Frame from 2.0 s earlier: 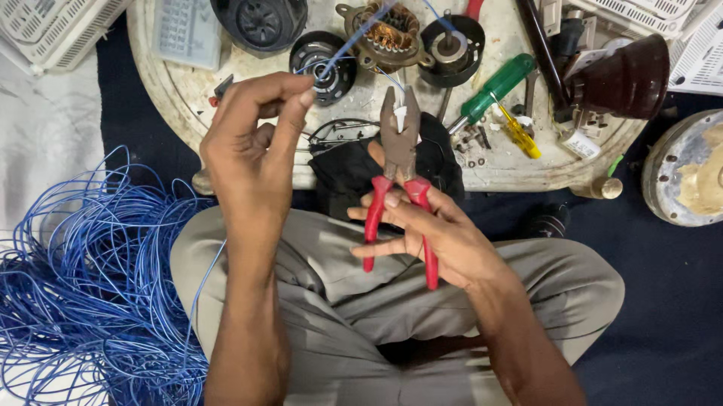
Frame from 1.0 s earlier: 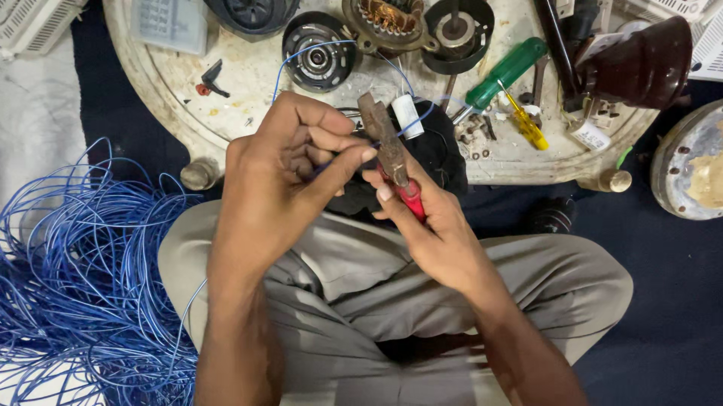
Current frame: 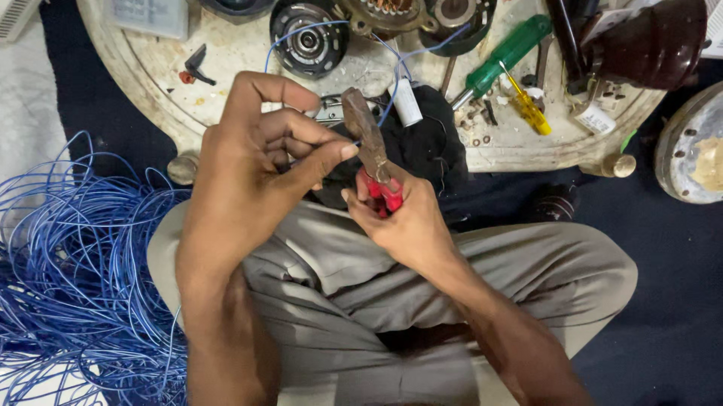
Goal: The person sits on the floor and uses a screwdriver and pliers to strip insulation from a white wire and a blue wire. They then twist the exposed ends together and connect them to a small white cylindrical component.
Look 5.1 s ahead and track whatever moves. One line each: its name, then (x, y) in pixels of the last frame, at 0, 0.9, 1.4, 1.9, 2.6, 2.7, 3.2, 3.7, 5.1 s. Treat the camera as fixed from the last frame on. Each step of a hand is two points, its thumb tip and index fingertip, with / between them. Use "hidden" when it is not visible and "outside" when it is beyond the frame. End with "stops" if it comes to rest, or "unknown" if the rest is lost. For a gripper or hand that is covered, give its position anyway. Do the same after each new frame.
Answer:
red-handled pliers: (378, 171) (366, 171) (356, 167) (360, 162) (372, 167) (376, 160) (385, 174) (393, 175) (381, 168)
short blue wire piece: (400, 61) (374, 59) (361, 57) (349, 51) (366, 36) (359, 34) (345, 41) (347, 34) (378, 63)
long tangled blue wire: (88, 280) (80, 285) (72, 291) (74, 290) (72, 283) (73, 283) (62, 286) (64, 285) (66, 292)
left hand: (342, 146)/(305, 101) (344, 151)/(343, 129) (331, 129)/(321, 125) (332, 126)/(325, 121) (348, 138)/(338, 123) (351, 139)/(343, 120) (360, 149)/(350, 128) (361, 158)/(347, 138) (318, 155)/(309, 140)
right hand: (346, 199)/(368, 199) (349, 191)/(337, 180) (342, 250)/(335, 168) (334, 243)/(347, 234) (336, 258)/(348, 239) (332, 246)/(338, 233) (357, 213)/(331, 175) (358, 211)/(343, 201) (366, 207)/(342, 205)

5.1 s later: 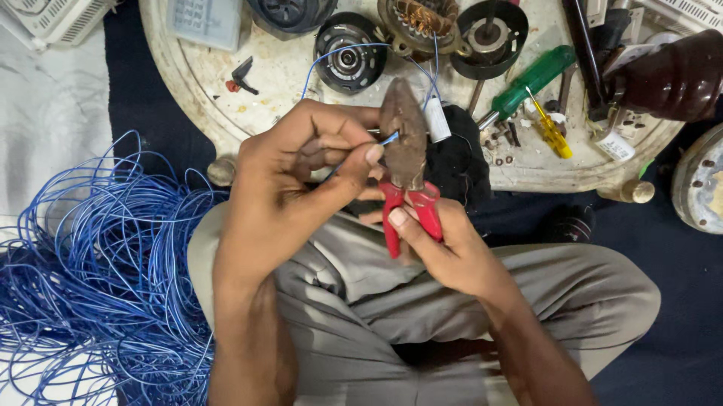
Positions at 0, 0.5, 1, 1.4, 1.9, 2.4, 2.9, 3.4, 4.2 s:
red-handled pliers: (407, 180) (400, 194) (502, 127) (509, 123) (503, 129) (510, 107) (521, 102) stops
short blue wire piece: (433, 86) (419, 113) (419, 113) (413, 113) (450, 141) (441, 113) (450, 142) (455, 170) (454, 176)
left hand: (357, 165)/(351, 150) (284, 165)/(283, 157) (111, 138)/(12, 84) (365, 153)/(364, 148) (402, 158)/(417, 142) (420, 134)/(421, 117) (428, 137)/(423, 108) (431, 141)/(441, 131) (433, 159)/(429, 145)
right hand: (391, 217)/(366, 214) (399, 239)/(366, 194) (482, 183)/(463, 135) (489, 166)/(494, 137) (481, 171)/(524, 135) (486, 159)/(531, 105) (445, 159)/(443, 141) (451, 191)/(457, 176) (455, 187)/(447, 173)

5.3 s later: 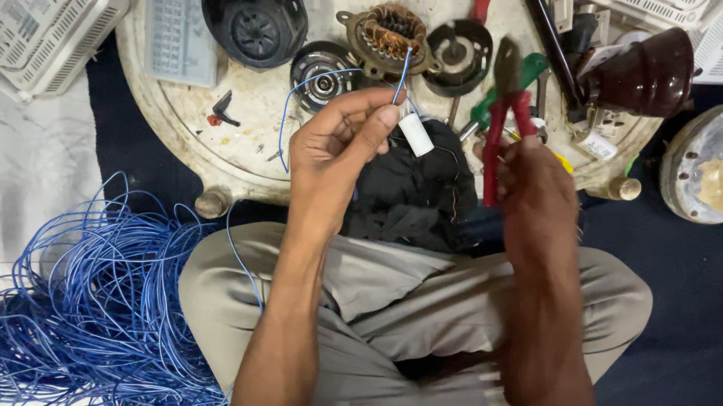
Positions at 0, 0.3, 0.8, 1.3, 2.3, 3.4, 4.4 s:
red-handled pliers: (511, 104) (513, 98) (432, 149) (433, 143) (434, 144) (436, 146) (436, 153)
short blue wire piece: (392, 106) (385, 109) (386, 109) (352, 140) (345, 138) (347, 135) (354, 138)
right hand: (537, 140)/(510, 156) (506, 195)/(481, 149) (411, 195)/(398, 177) (415, 186)/(411, 167) (419, 178)/(406, 151) (425, 181)/(406, 175) (425, 176)/(420, 160)

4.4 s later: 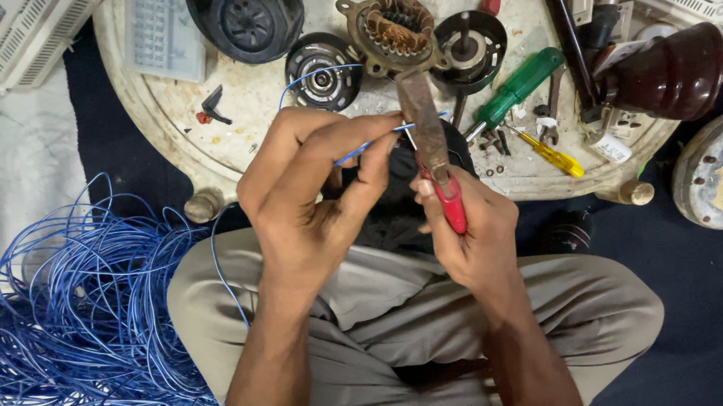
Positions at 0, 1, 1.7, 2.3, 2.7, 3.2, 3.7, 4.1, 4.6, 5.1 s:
short blue wire piece: (346, 158) (343, 150) (418, 117) (388, 127) (339, 146) (344, 144) (353, 142) (351, 148) (420, 114) (422, 118)
left hand: (386, 141)/(377, 116) (376, 134)/(373, 119) (368, 125)/(362, 121) (369, 128)/(371, 129) (378, 139)/(374, 132) (381, 139)/(369, 125) (378, 139)/(366, 121) (378, 142)/(367, 124) (373, 127)/(365, 123) (371, 130)/(370, 130)
right hand: (425, 187)/(421, 168) (413, 185)/(423, 180) (411, 180)/(421, 169) (413, 182)/(420, 169) (411, 180)/(424, 158) (420, 183)/(429, 162) (413, 180)/(426, 164) (416, 186)/(426, 172) (420, 179)/(430, 167) (416, 179)/(428, 174)

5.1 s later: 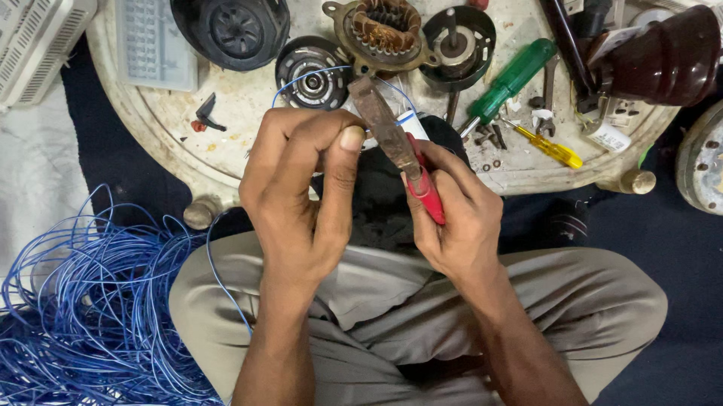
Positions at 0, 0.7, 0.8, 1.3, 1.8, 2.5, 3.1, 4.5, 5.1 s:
red-handled pliers: (411, 167) (404, 166) (405, 166) (402, 154) (446, 123) (447, 117) stops
short blue wire piece: (402, 117) (321, 144) (323, 145) (317, 147) (308, 166) (356, 178) (355, 213) (379, 210) (369, 218)
small yellow screwdriver: (549, 148) (549, 148) (549, 148) (549, 148) (549, 148) (549, 148) (579, 161) (491, 236) (471, 231)
left hand: (351, 132)/(351, 132) (345, 127)/(351, 136) (348, 125)/(351, 135) (350, 122)/(352, 126) (362, 134)/(364, 113) (376, 129)/(388, 124) (408, 147)/(413, 145) (387, 141)/(396, 118) (393, 145)/(396, 121)
right hand: (407, 178)/(419, 172) (398, 179)/(409, 171) (399, 178)/(409, 171) (398, 183)/(399, 163) (433, 156)/(426, 154) (437, 161)/(455, 140) (502, 152)/(530, 132) (439, 163)/(405, 137) (432, 183)/(409, 140)

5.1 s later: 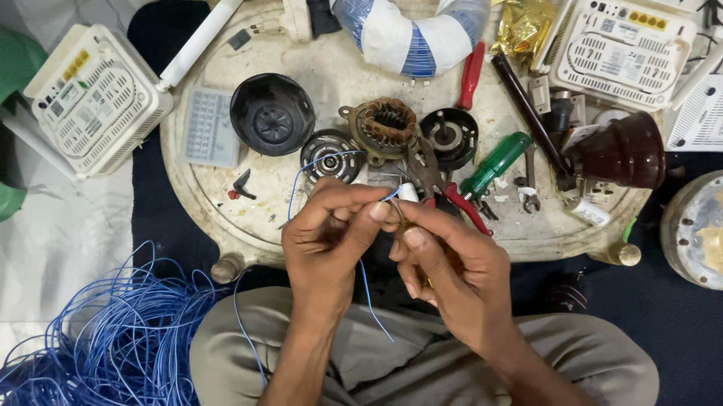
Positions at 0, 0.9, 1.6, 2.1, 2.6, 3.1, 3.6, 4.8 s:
short blue wire piece: (363, 265) (368, 262) (368, 263) (350, 246) (368, 260) (366, 264) (344, 243) (412, 239)
small yellow screwdriver: (420, 265) (398, 235) (398, 237) (395, 229) (386, 228) (382, 226) (382, 222) (424, 233)
left hand: (382, 210)/(383, 194) (380, 212)/(375, 196) (377, 218)/(372, 201) (378, 223)/(369, 207) (367, 219)/(363, 207) (367, 224)/(366, 207) (369, 222)/(365, 209) (394, 236)/(383, 224)
right hand: (414, 240)/(397, 208) (410, 239)/(401, 206) (410, 246)/(401, 210) (407, 246)/(405, 209) (400, 246)/(390, 207) (404, 252)/(395, 213) (403, 252)/(399, 214) (416, 253)/(424, 237)

